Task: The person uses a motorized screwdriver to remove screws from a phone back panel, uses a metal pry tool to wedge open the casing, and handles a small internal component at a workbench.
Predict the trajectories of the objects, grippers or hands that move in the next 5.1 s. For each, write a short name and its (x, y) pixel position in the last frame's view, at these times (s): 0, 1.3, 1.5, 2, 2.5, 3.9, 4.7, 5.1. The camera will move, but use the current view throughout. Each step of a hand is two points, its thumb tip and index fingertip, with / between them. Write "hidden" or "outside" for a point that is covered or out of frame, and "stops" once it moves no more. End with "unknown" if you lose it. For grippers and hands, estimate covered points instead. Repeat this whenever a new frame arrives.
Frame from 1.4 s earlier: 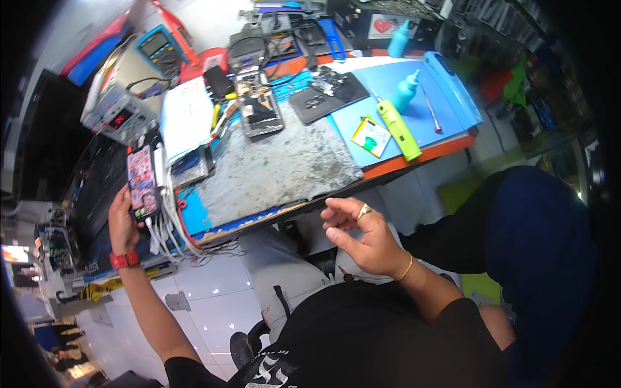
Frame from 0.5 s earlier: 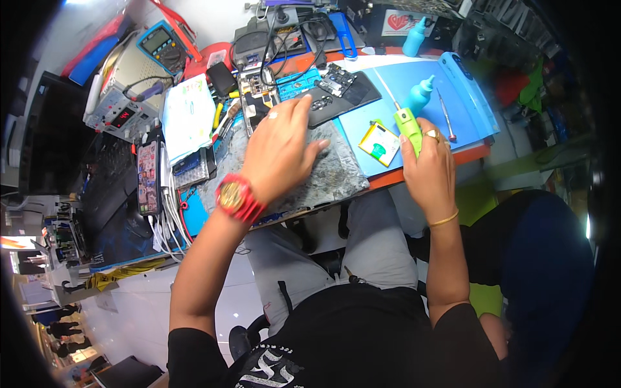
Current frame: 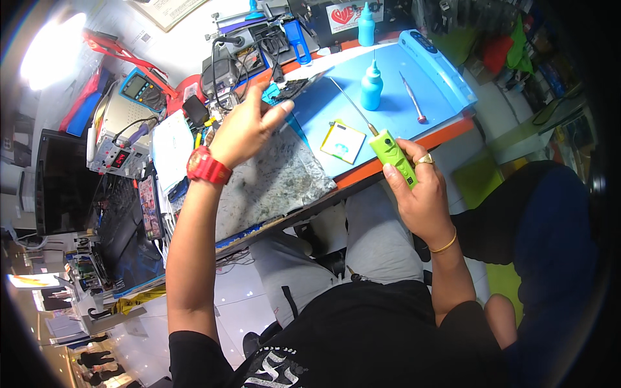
lime green motorized screwdriver: (392, 158) (317, 267) (319, 267) (314, 263) (324, 263) (345, 259) (321, 247) (329, 256)
dark gray phone back panel: (289, 91) (239, 210) (239, 209) (239, 209) (237, 211) (264, 210) (261, 181) (275, 181)
left hand: (288, 106)/(269, 88) (274, 205)/(269, 204) (276, 202)/(270, 208) (276, 205)/(268, 209) (275, 214)/(267, 210) (293, 243)/(289, 246) (310, 217)/(309, 200) (289, 218)/(277, 203)
right hand: (388, 167)/(397, 143) (317, 232)/(300, 255) (319, 232)/(302, 255) (319, 259)/(303, 238) (330, 260)/(313, 237) (352, 256)/(334, 221) (356, 226)/(334, 223) (333, 248)/(319, 228)

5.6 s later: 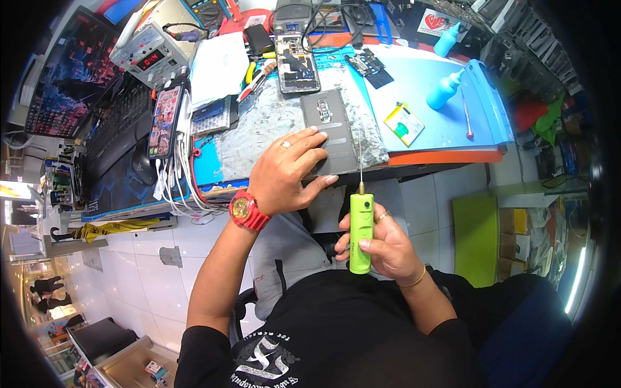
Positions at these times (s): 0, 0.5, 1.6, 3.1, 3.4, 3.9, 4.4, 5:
lime green motorized screwdriver: (361, 232) (355, 252) (350, 262) (354, 261) (354, 260) (355, 258) stops
left hand: (330, 177)/(323, 156) (326, 173)/(324, 159) (324, 174)/(321, 164) stops
right hand: (361, 240)/(353, 205) (361, 226)/(336, 231) (361, 229)/(329, 242) (366, 228)/(332, 239) (366, 228)/(332, 238) (368, 226)/(334, 237) stops

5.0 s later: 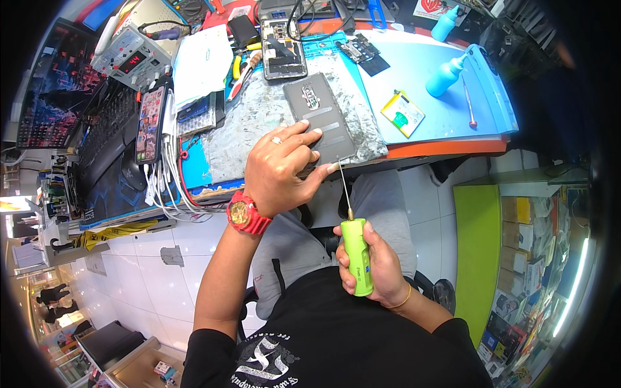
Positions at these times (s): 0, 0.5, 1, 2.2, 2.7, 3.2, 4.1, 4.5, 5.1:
left hand: (329, 166)/(311, 162) (328, 166)/(310, 162) (329, 165)/(310, 162) (332, 163)/(323, 151) (334, 164)/(324, 152) (333, 163)/(322, 151) (336, 161)/(322, 151) stops

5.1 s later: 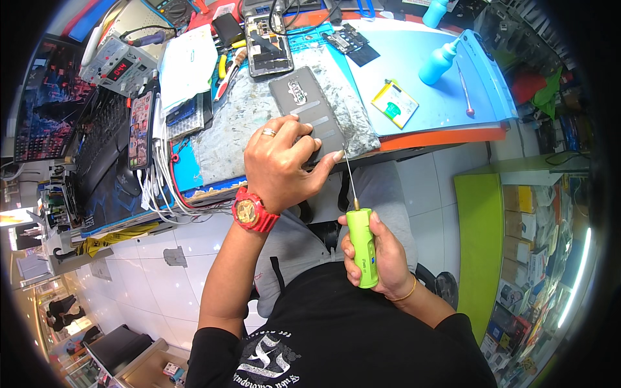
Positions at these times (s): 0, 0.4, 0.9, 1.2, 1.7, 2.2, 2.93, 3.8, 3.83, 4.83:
lime green motorized screwdriver: (363, 247) (363, 247) (364, 246) (364, 245) (364, 245) (365, 244) (370, 240) (380, 234) (380, 234) (360, 251)
left hand: (331, 154)/(313, 147) (332, 154)/(313, 149) (333, 154)/(312, 149) (333, 154)/(312, 149) (334, 154)/(312, 149) (335, 153)/(313, 148) (335, 155)/(313, 149) (336, 154)/(313, 147) (336, 154)/(313, 147) (323, 166)/(318, 142)

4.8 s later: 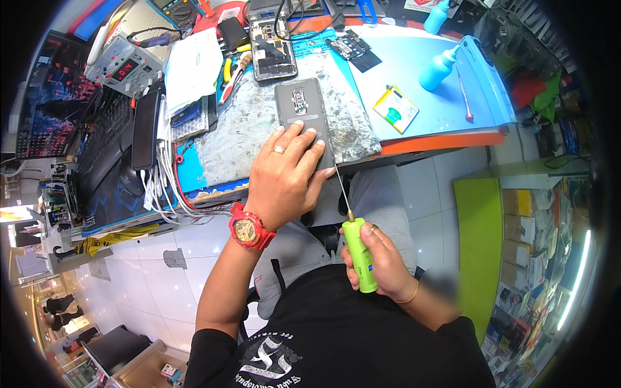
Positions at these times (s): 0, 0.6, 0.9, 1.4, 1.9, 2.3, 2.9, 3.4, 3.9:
lime green motorized screwdriver: (360, 253) (361, 253) (363, 251) (364, 249) (368, 249) (370, 250) (371, 248) stops
right hand: (364, 224)/(339, 234) (367, 220)/(339, 232) (369, 217)/(341, 230) (374, 212)/(340, 229) (377, 210)/(341, 229) (377, 212)/(344, 230) (380, 208)/(345, 227) (382, 212)/(348, 231) (384, 207)/(348, 229)

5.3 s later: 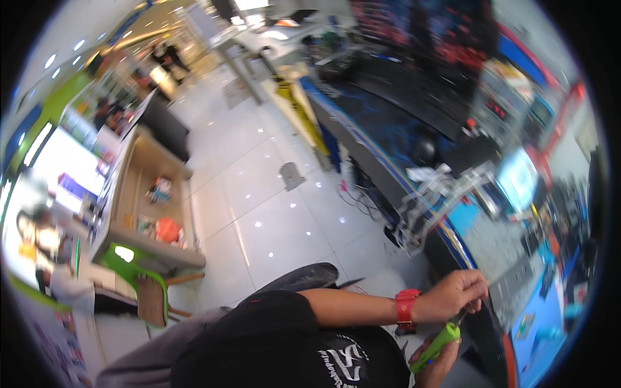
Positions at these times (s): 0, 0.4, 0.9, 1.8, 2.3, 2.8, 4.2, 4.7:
lime green motorized screwdriver: (435, 346) (417, 339) (458, 343) (432, 355) (431, 355) (430, 360) (438, 354) (441, 339)
left hand: (485, 287)/(481, 301) (458, 179)/(464, 196) (432, 244)/(424, 250) (320, 188)/(326, 195) (298, 179)/(306, 184) (298, 196)/(299, 192) (494, 299)/(501, 291) (495, 299)/(492, 294)
right hand: (451, 342)/(445, 327) (423, 342)/(434, 322) (451, 344)/(468, 326) (446, 350)/(443, 336) (446, 349)/(442, 335) (440, 354)/(437, 341) (461, 346)/(449, 336) (464, 333)/(450, 323)

